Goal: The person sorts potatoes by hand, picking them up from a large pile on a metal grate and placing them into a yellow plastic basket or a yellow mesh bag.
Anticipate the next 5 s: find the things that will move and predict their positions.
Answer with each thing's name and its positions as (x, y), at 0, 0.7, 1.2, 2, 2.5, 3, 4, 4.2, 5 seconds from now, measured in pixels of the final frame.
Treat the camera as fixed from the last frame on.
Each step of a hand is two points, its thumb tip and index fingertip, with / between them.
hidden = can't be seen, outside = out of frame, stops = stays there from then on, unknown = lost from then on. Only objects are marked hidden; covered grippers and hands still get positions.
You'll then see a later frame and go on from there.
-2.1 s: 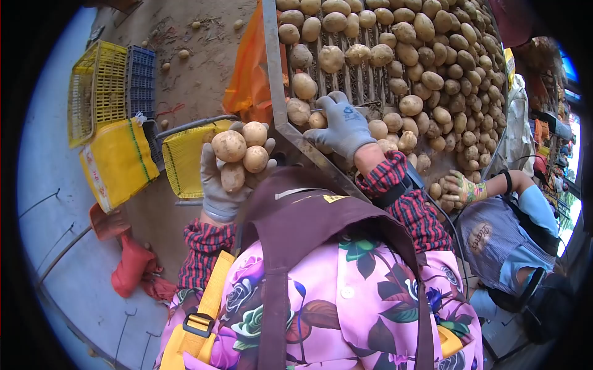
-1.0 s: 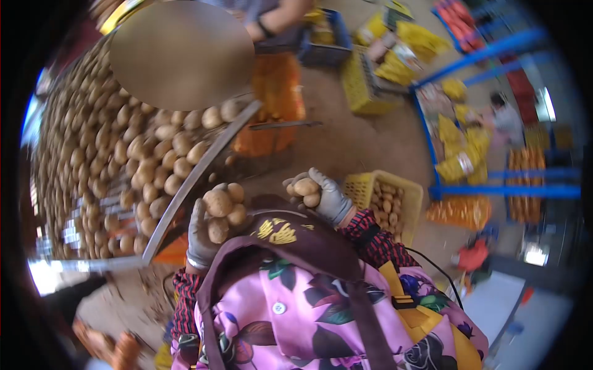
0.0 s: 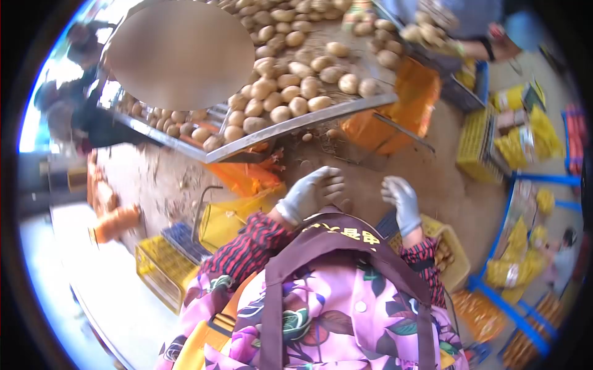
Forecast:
handful of potatoes: hidden hidden hidden (238, 110) (222, 126) (206, 149) (211, 88) (213, 93) (192, 106)
small handful of potatoes: hidden hidden hidden hidden hidden hidden (275, 51) (263, 34) (266, 46)
left hand: (321, 170)/(334, 173) (276, 95)/(276, 76) (235, 74)/(232, 66) (225, 104)/(242, 96) (202, 133)/(212, 115) (186, 158)/(196, 135) (203, 90)/(228, 78) (208, 89)/(224, 77) (187, 102)/(203, 90)
right hand: (386, 179)/(382, 176) (279, 57)/(281, 40) (277, 65)/(276, 48) (276, 104)/(265, 94) (256, 81)/(243, 74) (215, 113)/(214, 106) (272, 60)/(267, 52) (257, 38)/(256, 30) (266, 53)/(262, 36)

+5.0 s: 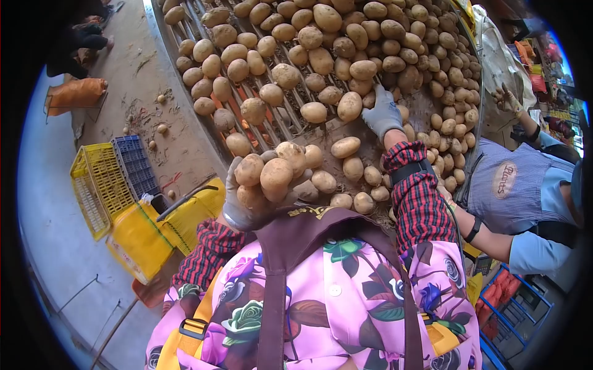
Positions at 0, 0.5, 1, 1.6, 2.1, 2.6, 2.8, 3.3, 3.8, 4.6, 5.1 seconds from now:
handful of potatoes: (269, 173) (312, 207) (362, 277) hidden hidden hidden hidden hidden hidden hidden hidden
small handful of potatoes: (371, 102) (387, 209) (368, 301) hidden hidden hidden hidden hidden hidden hidden hidden
handful of potatoes: hidden hidden hidden hidden hidden hidden hidden (306, 50) (292, 55) (273, 62) (247, 65)
left hand: (266, 166)/(292, 153) (319, 217)/(335, 192) (366, 285)/(369, 273) (371, 261)/(366, 262) (282, 152)/(294, 155) (258, 88)/(273, 89) (273, 69)/(288, 68) (279, 46)/(290, 47) (276, 45)/(299, 41) (259, 47)/(282, 47) (224, 55)/(251, 49)
right hand: (364, 111)/(377, 84) (404, 203)/(392, 181) (380, 297)/(381, 285) (337, 294)/(339, 293) (364, 158)/(363, 151) (325, 53)/(336, 43) (301, 42)/(311, 17) (296, 54)/(300, 30) (287, 50)/(295, 26) (342, 65)/(353, 43) (340, 15)/(349, 12)

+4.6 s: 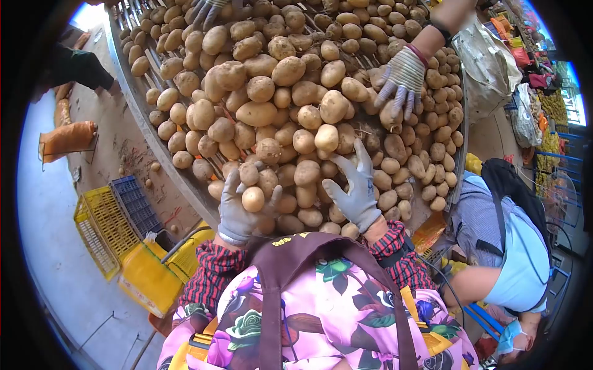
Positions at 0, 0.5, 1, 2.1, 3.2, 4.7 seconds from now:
handful of potatoes: (250, 188) (225, 206) (243, 213) (224, 201) (207, 207) (175, 210)
left hand: (232, 170)/(257, 165) (197, 196)/(223, 182) (212, 200)/(240, 186) (189, 192)/(219, 167) (175, 200)/(201, 175) (145, 215)/(162, 181)
right hand: (327, 181)/(336, 149) (317, 101)/(328, 91) (298, 132)/(305, 112) (288, 101)/(284, 89) (315, 164)/(308, 146) (204, 130)/(200, 122)

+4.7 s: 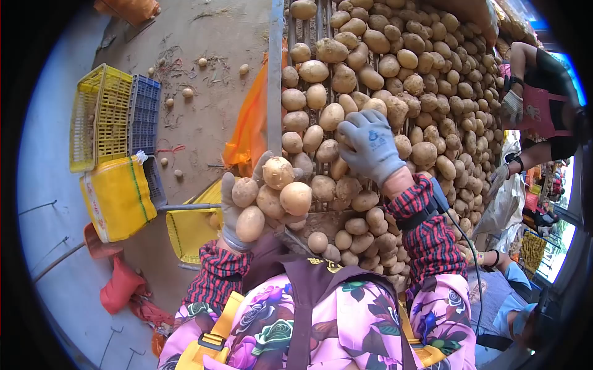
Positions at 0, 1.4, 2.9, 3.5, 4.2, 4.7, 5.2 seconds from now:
handful of potatoes: (271, 194) (248, 212) (278, 227) (352, 316) (310, 330) hidden hidden
small handful of potatoes: (347, 139) (329, 124) (386, 214) (355, 327) (287, 322) hidden hidden
left hand: (222, 172)/(270, 153) (202, 201)/(245, 176) (239, 197)/(287, 180) (361, 294)/(368, 300) (321, 313)/(309, 311) (352, 200)/(353, 209) (327, 86)/(325, 72)
right hand: (344, 141)/(346, 133) (314, 129)/(323, 107) (398, 222)/(395, 178) (370, 339)/(374, 319) (283, 333)/(282, 330) (363, 241)/(363, 235) (383, 127)/(390, 121)

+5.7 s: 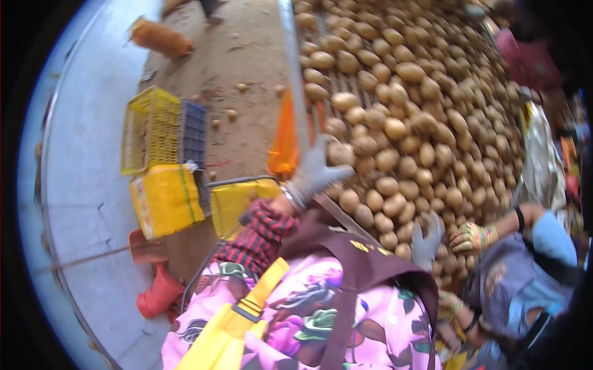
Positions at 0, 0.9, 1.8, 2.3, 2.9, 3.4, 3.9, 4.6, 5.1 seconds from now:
handful of potatoes: hidden hidden (378, 199) (348, 210) (350, 186) (359, 187) (350, 191) (312, 176) (296, 176)
left hand: (349, 170)/(338, 146) (328, 197)/(329, 188) (384, 198)/(386, 193) (361, 195)/(365, 186) (341, 159)/(369, 169) (337, 156)/(370, 163) (335, 156)/(372, 162) (283, 154)/(319, 145) (265, 160)/(300, 146)
right hand: (417, 226)/(425, 218) (415, 222)/(420, 214) (407, 190)/(410, 178) (392, 201)/(391, 179) (421, 163)/(425, 146) (402, 155)/(404, 145) (385, 155)/(379, 147) (371, 166)/(376, 158) (364, 123)/(362, 101)

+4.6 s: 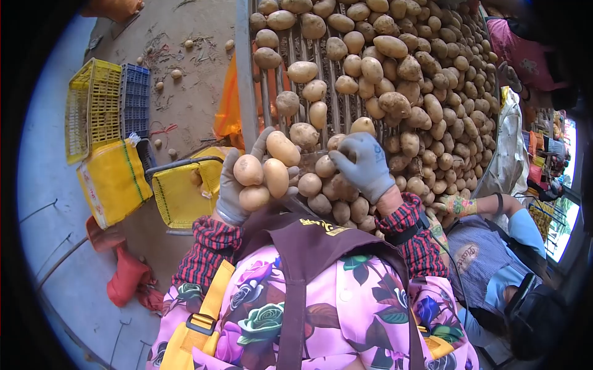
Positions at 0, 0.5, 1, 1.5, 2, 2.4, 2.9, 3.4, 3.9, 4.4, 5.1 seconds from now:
handful of potatoes: (265, 171) (246, 170) (237, 169) (241, 187) (249, 198) (239, 199) (242, 196) (318, 262) (322, 289) hidden hidden
small handful of potatoes: hidden hidden (309, 98) (344, 96) (335, 154) (342, 135) (347, 129) (350, 288) (295, 291) hidden hidden
left hand: (229, 147)/(273, 131) (208, 153)/(249, 131) (197, 154)/(237, 130) (205, 167)/(245, 148) (217, 177)/(256, 164) (206, 179)/(245, 163) (209, 176)/(249, 159) (316, 247)/(339, 248) (337, 288)/(327, 291) (349, 215)/(346, 221) (312, 95)/(322, 103)
right hand: (333, 154)/(339, 144) (327, 100)/(327, 73) (307, 110)/(307, 81) (341, 105)/(344, 90) (329, 162)/(337, 139) (326, 142)/(336, 120) (325, 125)/(336, 116) (353, 291)/(350, 275) (292, 290)/(297, 293) (329, 262)/(329, 258) (358, 107)/(368, 98)

